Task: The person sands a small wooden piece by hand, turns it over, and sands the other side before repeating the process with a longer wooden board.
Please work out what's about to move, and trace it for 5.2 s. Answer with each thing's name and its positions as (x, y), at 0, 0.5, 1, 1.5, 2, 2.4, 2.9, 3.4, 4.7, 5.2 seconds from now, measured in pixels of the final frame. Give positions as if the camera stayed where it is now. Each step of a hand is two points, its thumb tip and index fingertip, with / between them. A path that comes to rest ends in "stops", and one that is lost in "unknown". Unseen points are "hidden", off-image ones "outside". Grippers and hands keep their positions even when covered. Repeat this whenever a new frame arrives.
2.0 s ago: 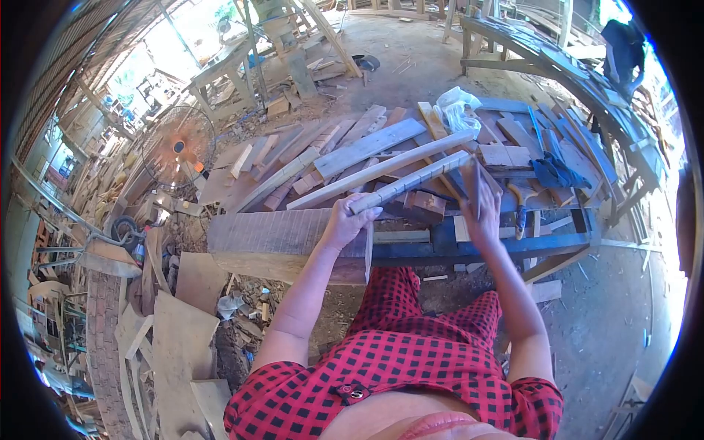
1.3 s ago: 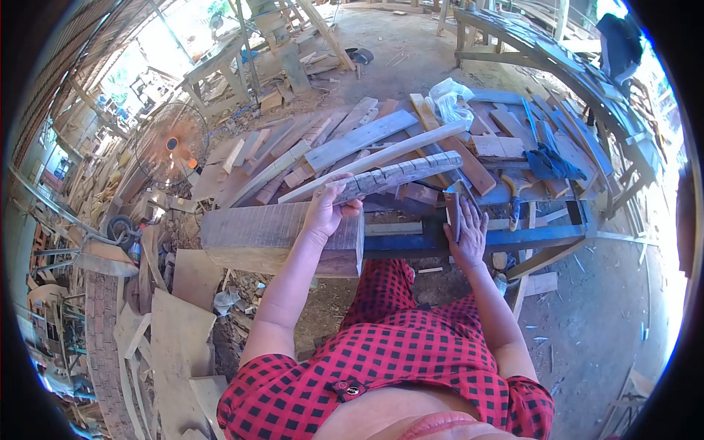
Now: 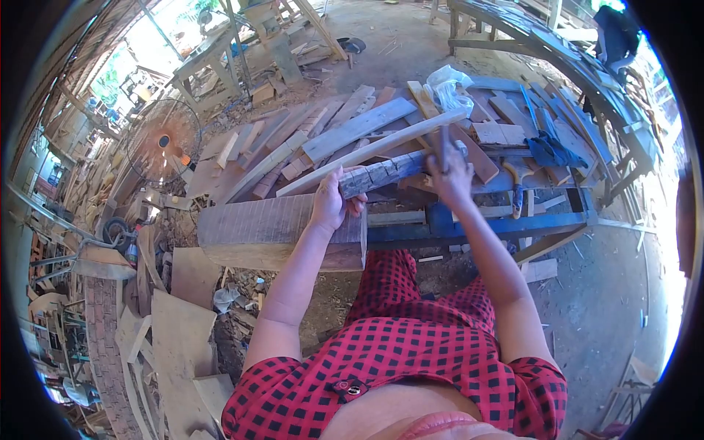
curved wooden slat with dark cross marks: (398, 167) (399, 169) (414, 161) (403, 168) (412, 163) (405, 167) (412, 162) (404, 168) (427, 159) (411, 169)
brown sanding block: (445, 150) (431, 158) (393, 170) (459, 147) (373, 178) (441, 146) (378, 173) (461, 141) (397, 159) (442, 143)
left hand: (335, 165)/(364, 170) (335, 164)/(363, 171) (337, 166)/(364, 172) (338, 165)/(365, 171) (333, 164)/(360, 165) (338, 165)/(365, 171) (337, 167)/(360, 169) (338, 167)/(366, 172) (348, 169)/(364, 171) (352, 170)/(367, 173)
right hand: (429, 159)/(444, 141) (420, 178)/(426, 151) (384, 190)/(389, 157) (447, 160)/(458, 143) (368, 203)/(373, 169) (431, 159)/(442, 141) (371, 196)/(376, 165) (449, 150)/(460, 138) (384, 179)/(397, 150) (429, 157)/(440, 140)

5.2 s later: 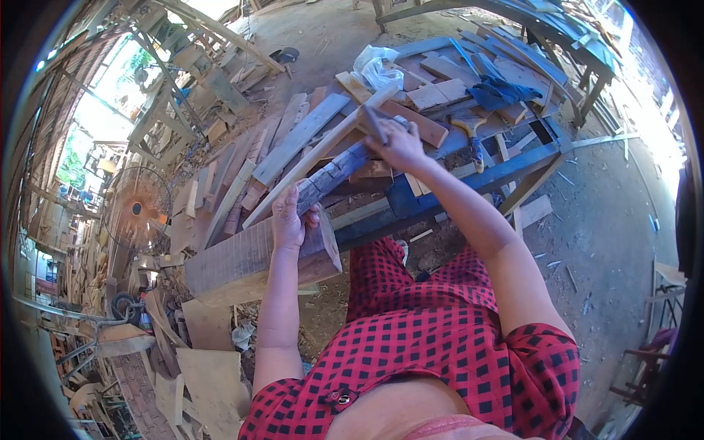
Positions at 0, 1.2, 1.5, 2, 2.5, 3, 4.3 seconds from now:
curved wooden slat with dark cross marks: (348, 163) (345, 164) (342, 166) (334, 175) (338, 172) (336, 173) (355, 153)
brown sanding block: (375, 125) (402, 121) (402, 122) (349, 162) (361, 151) (353, 160) (329, 175)
left hand: (289, 185)/(308, 182) (299, 194)/(308, 184) (312, 211)/(299, 192) (317, 210)/(307, 195) stops
right hand: (365, 144)/(373, 123) (392, 136)/(400, 113) (392, 137)/(400, 113) (340, 183)/(344, 148) (355, 173)/(355, 142) (351, 177)/(345, 145) (332, 197)/(318, 162)

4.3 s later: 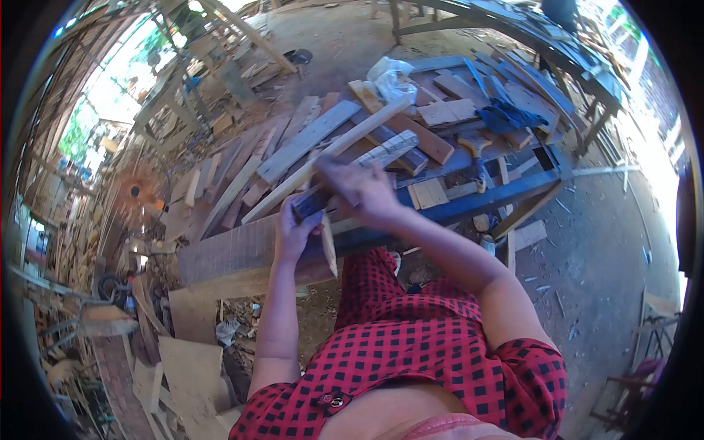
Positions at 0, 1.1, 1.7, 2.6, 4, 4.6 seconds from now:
curved wooden slat with dark cross marks: (364, 162) (346, 181) (357, 172) (358, 170) (349, 177) (347, 169)
brown sanding block: (337, 180) (392, 143) (301, 212) (324, 192) (403, 151) (359, 159)
left hand: (320, 212)/(310, 197) (319, 212)/(308, 197) (319, 217)/(302, 195) (320, 212)/(307, 196) (319, 213)/(308, 200) (305, 191)/(310, 209)
right hand: (337, 202)/(327, 166) (385, 157)/(391, 137) (304, 237)/(297, 203) (321, 214)/(320, 181) (393, 169)/(401, 141) (347, 182)/(353, 144)

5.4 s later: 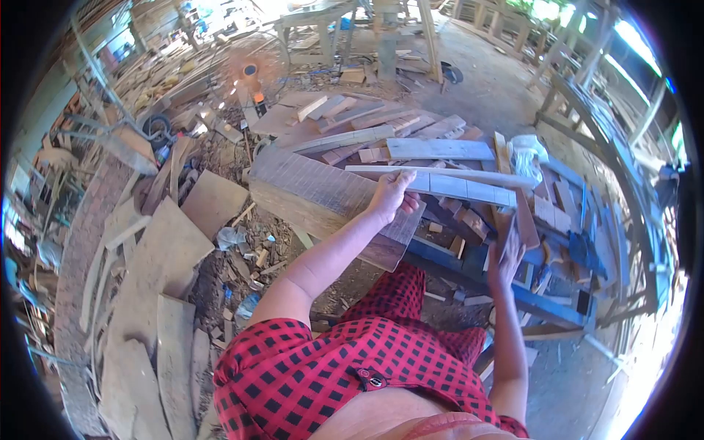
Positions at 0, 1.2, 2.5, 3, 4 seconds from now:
curved wooden slat with dark cross marks: (456, 187) (414, 150) stops
brown sanding block: (506, 234) (489, 249) (494, 250) (494, 252) (403, 199)
curved pale wooden slat with thin lines: (344, 139) (347, 139) (481, 190) (470, 204) (465, 203)
left hand: (413, 171)/(416, 181) (314, 137)/(314, 132) (457, 199)/(450, 182) (434, 217)/(438, 187) (398, 208)/(395, 190)
right hand: (493, 245)/(509, 223) (477, 259)/(493, 240) (483, 260)/(500, 242) (483, 261)/(499, 244) (392, 225)/(402, 190)

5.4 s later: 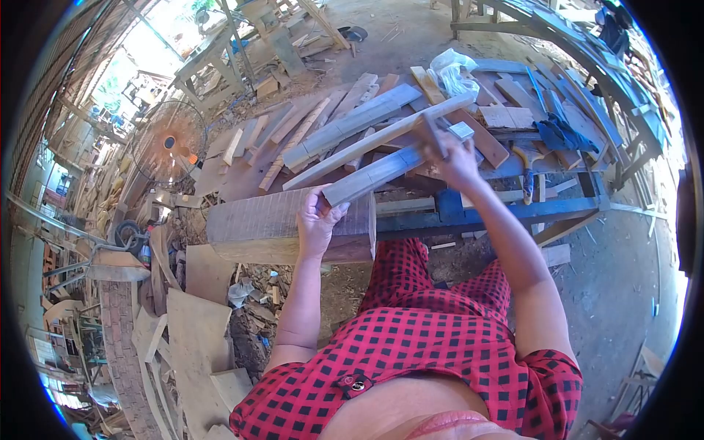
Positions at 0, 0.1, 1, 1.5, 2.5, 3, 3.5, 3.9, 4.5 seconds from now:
brown sanding block: (433, 136) (455, 123) (444, 135) (366, 179) (364, 174) (453, 131) (356, 184) (419, 150) (343, 194)
curved pale wooden slat with thin lines: (394, 165) (395, 165) (395, 165) (408, 157) (406, 160) (394, 166) (405, 161) (394, 168) (410, 160)
right hand: (427, 150)/(431, 132) (445, 134)/(453, 120) (435, 151)/(441, 131) (365, 198)/(360, 160) (360, 196)/(363, 162) (446, 145)/(451, 126) (354, 208)/(353, 172) (412, 169)/(414, 134) (344, 218)/(343, 180)

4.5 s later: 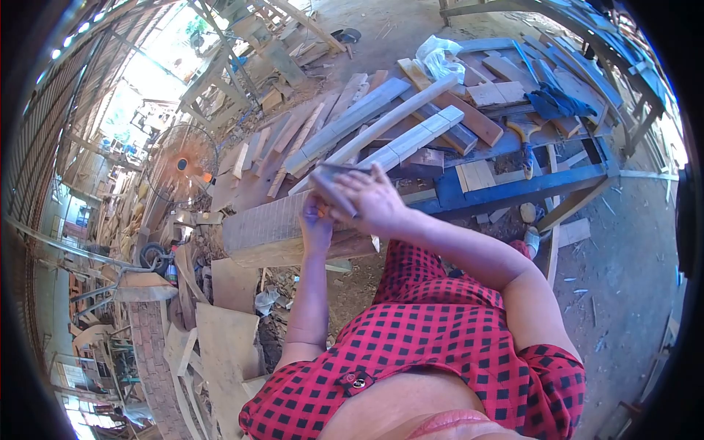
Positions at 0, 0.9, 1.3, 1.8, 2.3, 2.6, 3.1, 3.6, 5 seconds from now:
brown sanding block: (333, 190) (340, 190) (439, 115) (448, 106) (445, 103) (372, 143) (368, 157) (419, 110) (342, 188)
curved pale wooden slat with thin lines: (397, 150) (396, 150) (383, 159) (381, 155) (380, 154) (406, 132) (400, 136) (380, 152) (391, 145)
left hand: (340, 204)/(329, 189) (338, 203)/(329, 189) (339, 199)/(331, 189) (330, 191)/(327, 179) (328, 190)/(329, 180) (339, 195)/(337, 183) (346, 194)/(344, 187) stops
right hand: (337, 212)/(332, 177) (343, 213)/(338, 181) (433, 129)/(440, 112) (437, 116)/(447, 102) (433, 113)/(447, 99) (364, 166)/(369, 131) (366, 179)/(358, 142) (410, 123)/(420, 97) (346, 213)/(339, 178)

